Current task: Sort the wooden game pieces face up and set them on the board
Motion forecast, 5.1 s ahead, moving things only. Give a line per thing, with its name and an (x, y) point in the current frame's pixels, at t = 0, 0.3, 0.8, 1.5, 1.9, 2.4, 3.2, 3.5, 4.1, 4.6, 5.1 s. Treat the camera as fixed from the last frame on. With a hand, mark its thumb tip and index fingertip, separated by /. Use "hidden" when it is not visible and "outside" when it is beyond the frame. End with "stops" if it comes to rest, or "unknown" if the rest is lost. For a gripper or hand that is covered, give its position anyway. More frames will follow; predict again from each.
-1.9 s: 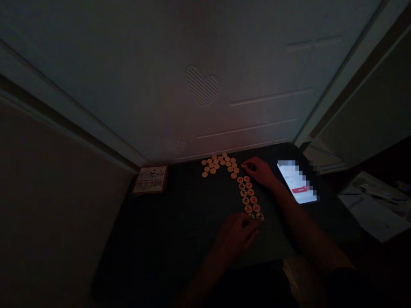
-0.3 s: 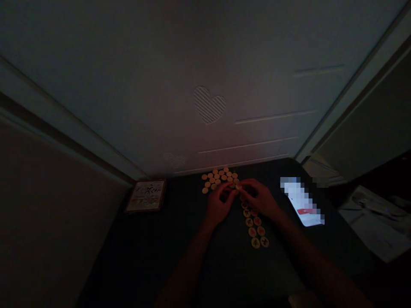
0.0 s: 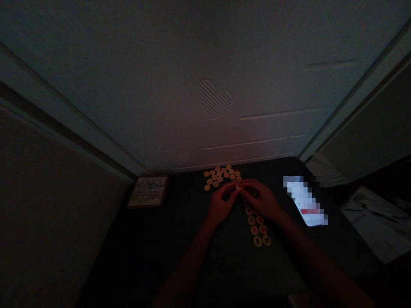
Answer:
round wooden game piece: (238, 187) (239, 186) (239, 186) (240, 187) (240, 188) (240, 188) (240, 190) (239, 190) (239, 189) (238, 190) (237, 197)
left hand: (238, 192)/(238, 185) (238, 191)/(237, 184) (239, 192)/(237, 185) (239, 192)/(239, 187) (239, 192)/(239, 186) (239, 192)/(239, 187) (240, 193)/(239, 191) (239, 193)/(239, 191) (238, 193)/(240, 192) (238, 191)/(236, 185) (240, 200)/(241, 196)
right hand: (242, 192)/(238, 187) (242, 194)/(237, 187) (243, 193)/(237, 189) (243, 194)/(238, 189) (243, 192)/(238, 187) (244, 191)/(241, 187) (243, 196)/(237, 188) (242, 196)/(239, 187) (243, 195)/(239, 187) (246, 191)/(241, 188) (252, 182)/(248, 180)

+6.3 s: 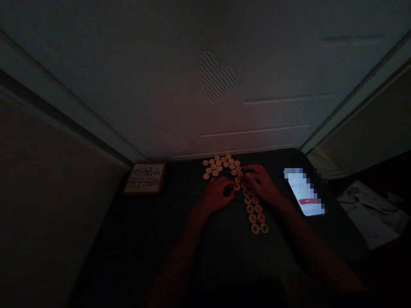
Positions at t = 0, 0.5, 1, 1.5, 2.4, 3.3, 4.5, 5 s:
round wooden game piece: (238, 180) (238, 180) (238, 180) (238, 180) (234, 179) (227, 178) (241, 180) (239, 179)
left hand: (234, 192)/(236, 187) (234, 191)/(235, 187) (231, 185)/(236, 180) (228, 184)/(230, 182) (235, 191)/(237, 187) (228, 183)/(229, 179) (236, 181)/(236, 180) (240, 183)/(238, 178)
right hand: (247, 177)/(240, 178) (243, 179)/(236, 182) (254, 170)/(243, 171) (255, 169)/(244, 171) (247, 176)/(237, 177) (256, 169)/(245, 171) (241, 184)/(237, 180) (242, 181)/(237, 174)

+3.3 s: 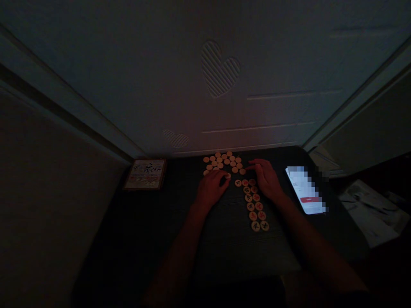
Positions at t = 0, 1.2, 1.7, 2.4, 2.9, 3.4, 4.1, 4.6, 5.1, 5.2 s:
round wooden game piece: (228, 175) (242, 178) (240, 176) (239, 175) (238, 178) (236, 190) stops
left hand: (228, 180)/(230, 176) (237, 178)/(236, 177) (241, 181)/(239, 175) (239, 179)/(238, 173) (240, 179)/(236, 177) (239, 190)/(236, 189) (240, 191)/(237, 188) (238, 196)/(237, 191) stops
right hand: (257, 167)/(246, 169) (242, 181)/(238, 177) (243, 178)/(238, 172) (242, 182)/(238, 172) (252, 171)/(249, 168) stops

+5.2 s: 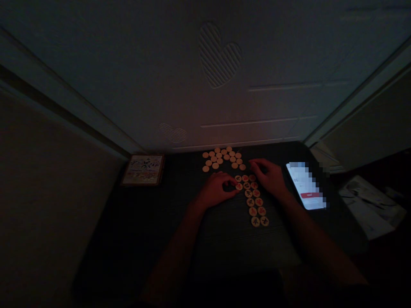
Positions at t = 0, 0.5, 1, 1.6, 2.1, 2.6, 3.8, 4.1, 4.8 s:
round wooden game piece: (242, 167) (242, 167) (242, 167) (242, 167) (242, 167) (247, 165) (253, 162) (261, 165) (226, 227)
left hand: (239, 191)/(237, 187) (238, 191)/(236, 182) (237, 192)/(237, 183) (238, 190)/(237, 181) (240, 188)/(237, 183) (238, 185)/(236, 181) (230, 174)/(231, 173) (227, 179)/(229, 178) (223, 228)/(227, 221)
right hand: (253, 165)/(249, 163) (253, 165)/(249, 163) (252, 165)/(249, 163) (251, 165)/(248, 163) (249, 168)/(242, 168) (250, 167)/(247, 166) (253, 165)/(252, 161) (262, 168)/(262, 163) (228, 234)/(226, 226)

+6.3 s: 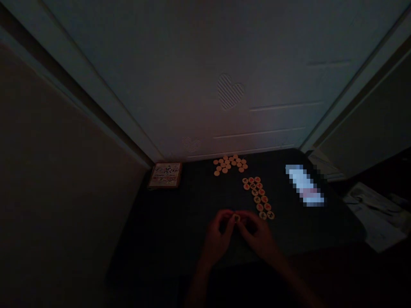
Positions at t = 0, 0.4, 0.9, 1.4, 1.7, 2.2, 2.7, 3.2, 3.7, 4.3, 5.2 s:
round wooden game piece: (236, 218) (237, 217) (237, 216) (236, 218) (234, 219) (234, 217) (240, 208) (245, 198) (246, 195) stops
left hand: (234, 218)/(234, 215) (235, 219)/(236, 215) (235, 219)/(235, 213) (233, 218)/(233, 216) (232, 217)/(232, 217) (234, 217)/(233, 215) (242, 210)/(244, 209) (245, 201)/(245, 198) (244, 200)/(246, 198) stops
right hand: (238, 224)/(235, 215) (239, 221)/(236, 215) (238, 221)/(238, 217) (238, 223)/(236, 218) (238, 226)/(235, 218) (246, 228)/(242, 222) (276, 194)/(273, 191) stops

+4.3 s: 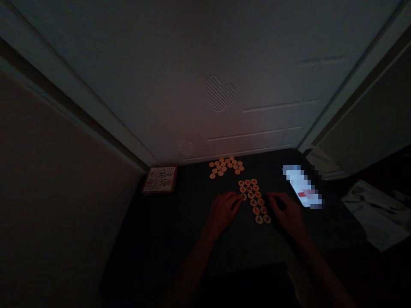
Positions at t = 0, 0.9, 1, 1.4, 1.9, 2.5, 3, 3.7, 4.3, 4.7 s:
round wooden game piece: (212, 175) (212, 175) (212, 175) (212, 176) (224, 189) (233, 206) (241, 225) (241, 227) (243, 228) (245, 227)
left hand: (241, 202)/(244, 200) (241, 202)/(244, 199) (239, 201)/(242, 197) (217, 187)/(216, 177) (224, 195)/(226, 192) (234, 210)/(239, 206) (243, 230)/(242, 222) (242, 232)/(242, 223) stops
right hand: (271, 199)/(268, 195) (271, 199)/(268, 196) (271, 199)/(268, 196) (271, 199)/(268, 195) (271, 199)/(268, 196) (273, 198)/(270, 195) (252, 238)/(244, 230) (249, 236)/(239, 226) (246, 237)/(240, 229) (248, 232)/(243, 228)

